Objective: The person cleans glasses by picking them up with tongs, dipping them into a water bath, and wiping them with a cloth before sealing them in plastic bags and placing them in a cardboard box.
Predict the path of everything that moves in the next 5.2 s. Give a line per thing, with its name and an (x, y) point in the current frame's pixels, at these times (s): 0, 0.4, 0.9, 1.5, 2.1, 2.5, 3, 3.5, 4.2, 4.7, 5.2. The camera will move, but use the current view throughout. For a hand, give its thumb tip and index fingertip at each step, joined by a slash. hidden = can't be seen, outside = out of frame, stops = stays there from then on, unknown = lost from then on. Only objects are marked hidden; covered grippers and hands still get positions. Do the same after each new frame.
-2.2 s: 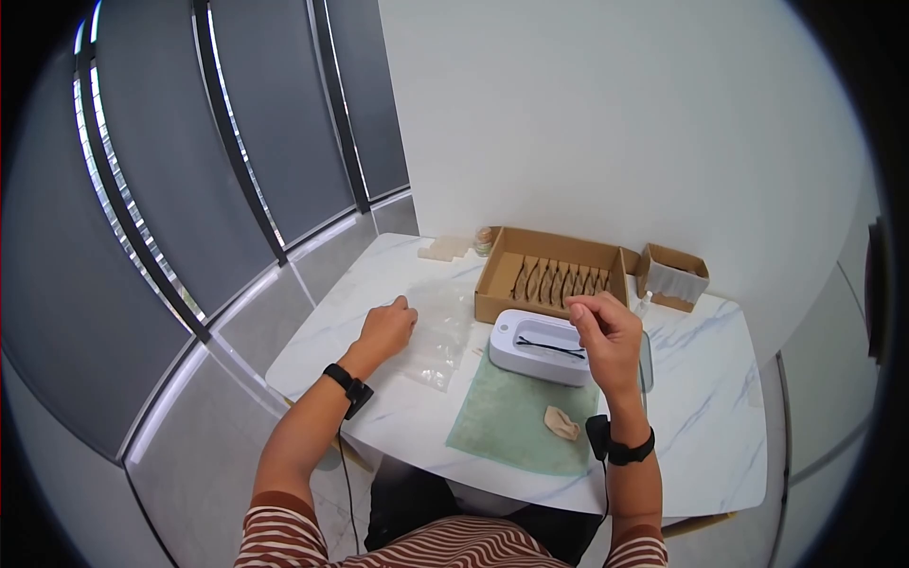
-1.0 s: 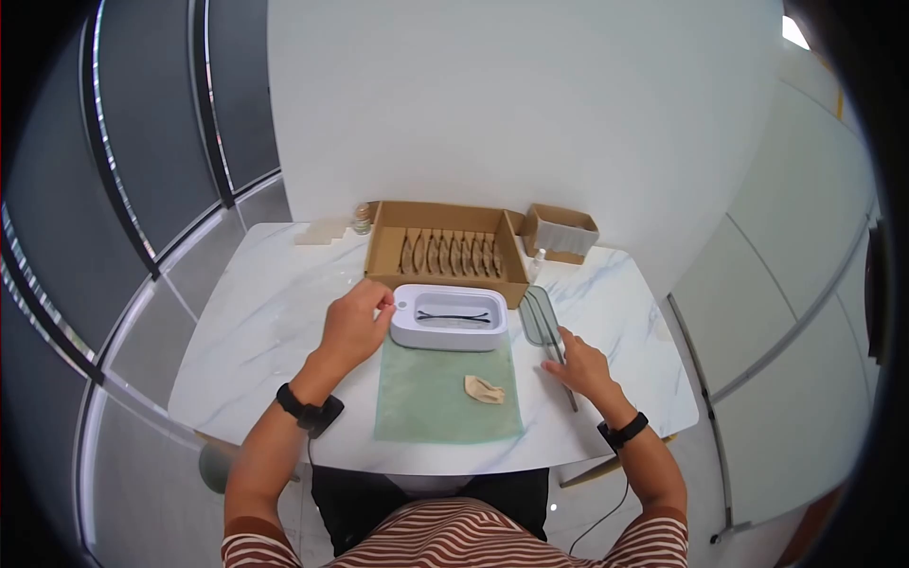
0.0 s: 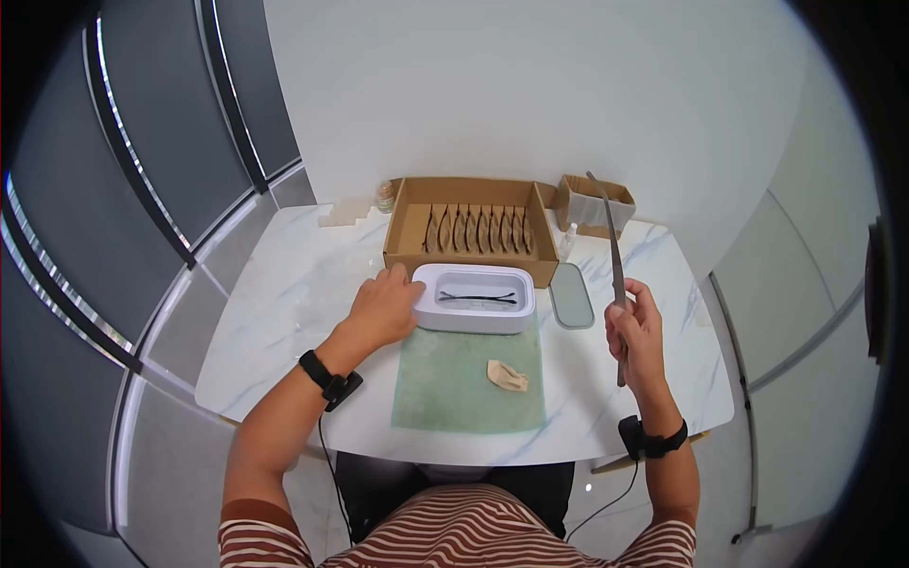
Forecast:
long metal tongs: (618, 274) (560, 278) (551, 285) (549, 296) (552, 276) (549, 285) (547, 293) (549, 288) (565, 287) (560, 298) (559, 290)
left hand: (410, 313)/(418, 292) (404, 296)/(417, 289) (397, 213)/(379, 241) (418, 262)/(405, 265) (444, 311)/(438, 267) stops
right hand: (614, 308)/(614, 284) (570, 299)/(571, 290) (553, 297)/(557, 289) (549, 310)/(550, 300) (551, 287)/(556, 278) (549, 296)/(551, 285) (548, 307)/(549, 295) (550, 303)/(554, 289) (566, 301)/(568, 288) (563, 309)/(561, 298) (560, 301)/(557, 286)

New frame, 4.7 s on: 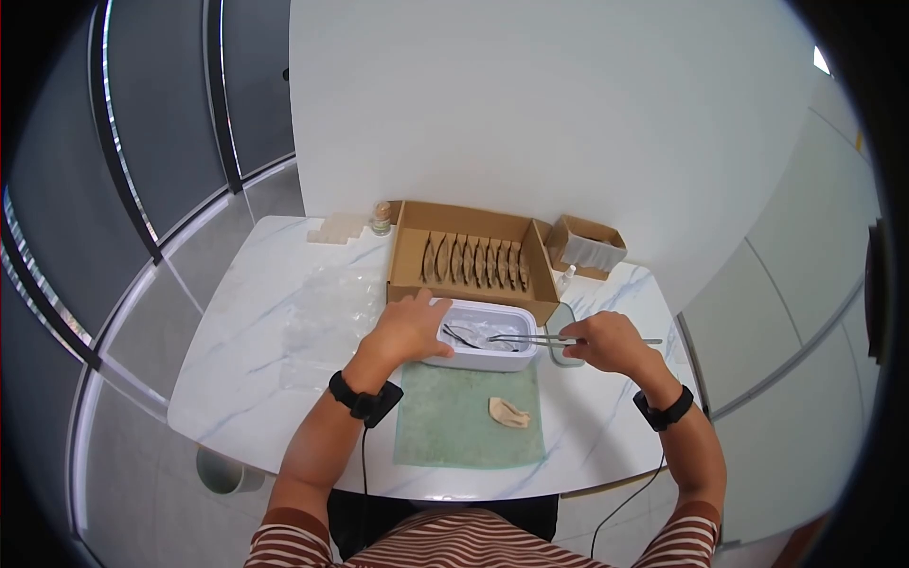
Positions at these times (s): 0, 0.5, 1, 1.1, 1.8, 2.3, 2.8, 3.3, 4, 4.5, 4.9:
long metal tongs: (567, 341) (566, 334) (573, 357) (577, 354) (556, 319) (560, 334) (563, 357) (570, 326) (554, 338) (557, 339) (560, 351)
right hand: (569, 352)/(567, 341) (566, 344)/(563, 329) (574, 372)/(571, 351) (579, 371)/(578, 349) (557, 335)/(557, 322) (560, 347)/(555, 331) (559, 366)/(564, 354) (573, 342)/(571, 324) (554, 352)/(551, 336) (551, 353)/(551, 334) (558, 367)/(558, 349)

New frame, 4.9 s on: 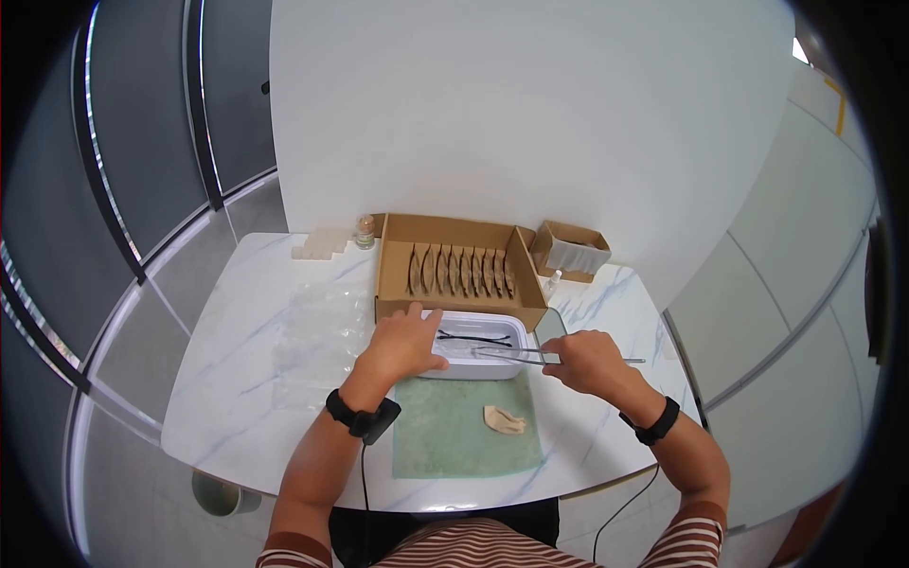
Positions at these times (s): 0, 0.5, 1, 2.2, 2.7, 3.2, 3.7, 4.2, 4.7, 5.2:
black-armed eyeglasses: (474, 339) (473, 339) (467, 353) (473, 342) (470, 340) (469, 342) (469, 341) (471, 343) (472, 342) (475, 297)
long metal tongs: (551, 356) (555, 337) (553, 352) (552, 338) (539, 337) (562, 330) (545, 329) (540, 335) (542, 343) (533, 329)
right hand: (551, 372)/(549, 355) (554, 348)/(553, 334) (553, 368)/(549, 353) (551, 351)/(552, 336) (537, 351)/(536, 336) (567, 346)/(564, 325) (547, 344)/(545, 326) (540, 349)/(535, 329) (542, 354)/(543, 342) (542, 351)/(541, 334)

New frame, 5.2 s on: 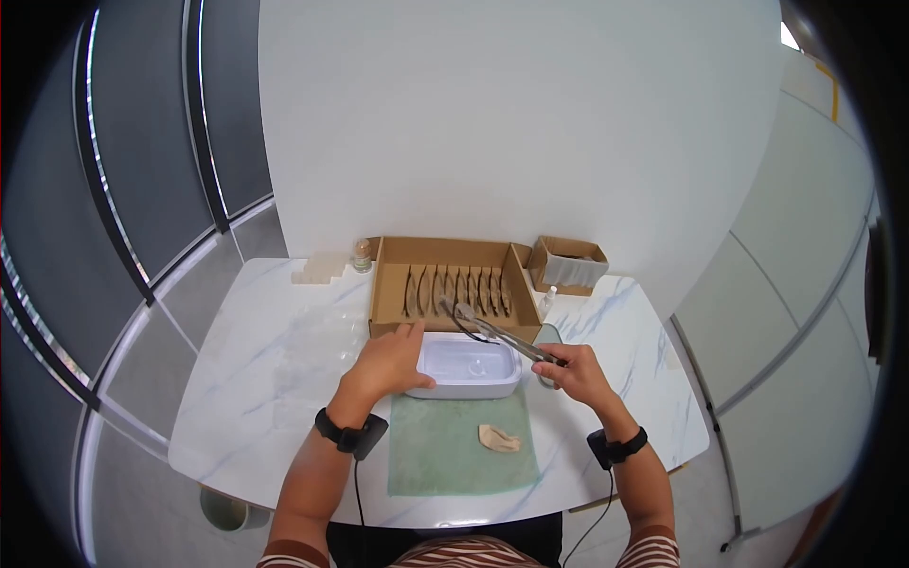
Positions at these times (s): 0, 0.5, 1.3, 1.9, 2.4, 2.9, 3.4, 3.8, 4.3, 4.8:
black-armed eyeglasses: (466, 318) (485, 290) (484, 296) (481, 299) (476, 301) (474, 305) (473, 306) (471, 307) (470, 357) (455, 417)
long metal tongs: (524, 348) (527, 326) (531, 334) (531, 337) (529, 338) (528, 340) (527, 342) (526, 343) (535, 368) (534, 412)
right hand: (533, 369)/(533, 352) (531, 353)/(527, 337) (532, 358)/(529, 343) (531, 360)/(527, 344) (529, 362)/(526, 345) (529, 363)/(525, 347) (528, 364)/(524, 348) (526, 364)/(522, 349) (553, 389)/(552, 371) (537, 424)/(534, 408)

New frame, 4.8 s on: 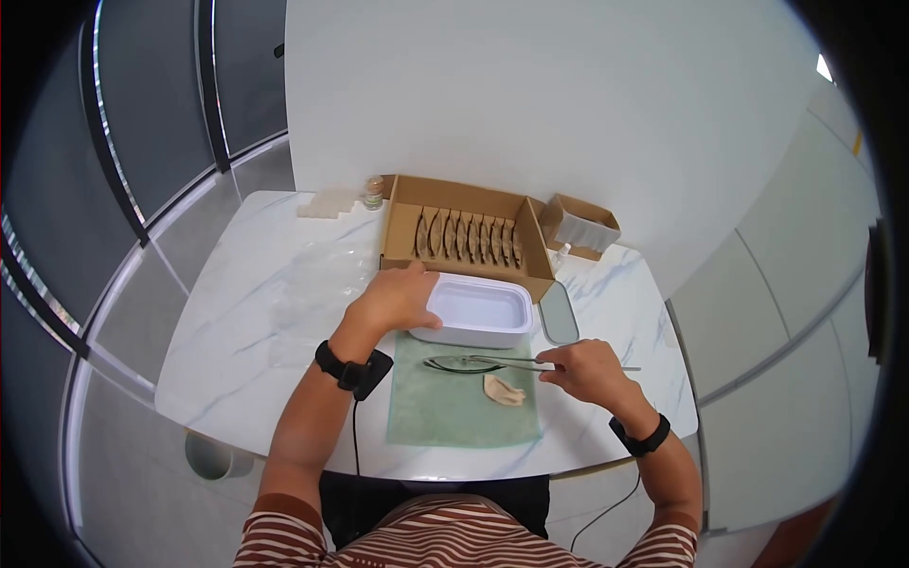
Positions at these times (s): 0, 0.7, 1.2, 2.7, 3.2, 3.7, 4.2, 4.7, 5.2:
black-armed eyeglasses: (463, 364) (459, 363) (459, 363) (468, 365) (475, 401) (474, 401) (470, 405) (469, 382) (479, 378)
long metal tongs: (545, 365) (620, 321) (580, 343) (603, 354) stops
small beige wiping cloth: (503, 390) (503, 390) (503, 390) (500, 390) (488, 389) (519, 358) (502, 395) (490, 412) (521, 414)
left hand: (433, 325)/(428, 286) (435, 325)/(431, 284) (434, 325)/(430, 285) (431, 372)/(429, 370) (465, 408)/(453, 404) (464, 414)/(457, 412) (474, 380)/(489, 376) (454, 383)/(457, 376) (445, 384)/(439, 376)
right hand: (546, 379)/(543, 362) (620, 347)/(620, 330) (574, 353)/(578, 345) (509, 398)/(503, 393) (499, 405)/(495, 397) (527, 373)/(521, 364) (516, 402)/(511, 397) (505, 418)/(495, 415) (527, 407)/(520, 397)

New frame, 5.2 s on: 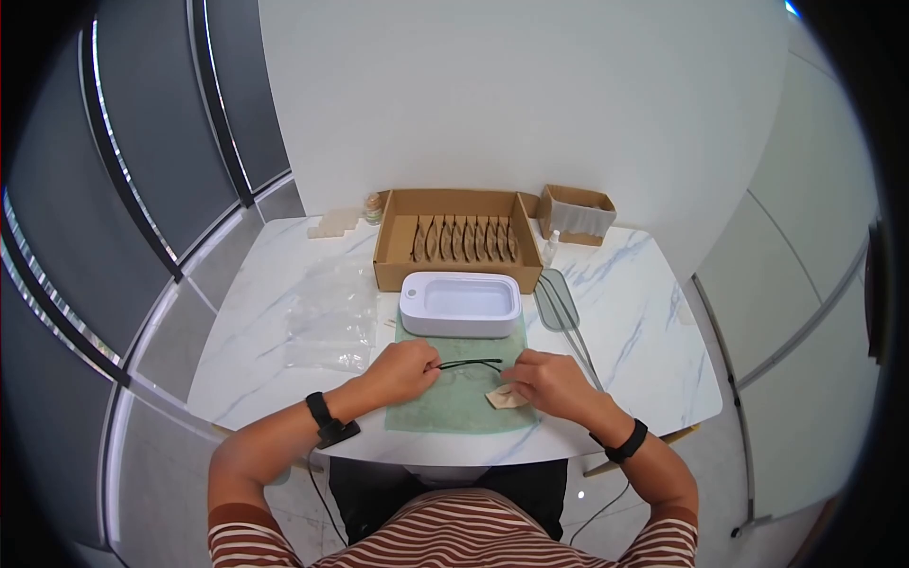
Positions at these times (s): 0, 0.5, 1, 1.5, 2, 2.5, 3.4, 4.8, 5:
black-armed eyeglasses: (467, 366) (458, 383) (468, 378) (482, 363) (487, 356) (486, 353) (496, 353) (502, 358) (503, 359)
small beige wiping cloth: (504, 398) (504, 401) (504, 401) (504, 401) (504, 401) (501, 399) (488, 361) (517, 347) (562, 319)
left hand: (436, 373)/(431, 366) (442, 390)/(442, 386) (448, 388)/(447, 384) (444, 388)/(443, 382) (461, 372)/(462, 370) (471, 365)/(470, 360) (479, 378)/(481, 372) (484, 374)/(480, 368) (471, 377)/(472, 368)
right hand: (514, 391)/(507, 382) (479, 377)/(480, 375) (490, 368)/(491, 365) (524, 330)/(524, 330) (523, 334)/(517, 336) (514, 414)/(501, 397) (501, 374)/(495, 362) (532, 348)/(515, 342) (577, 324)/(559, 310)

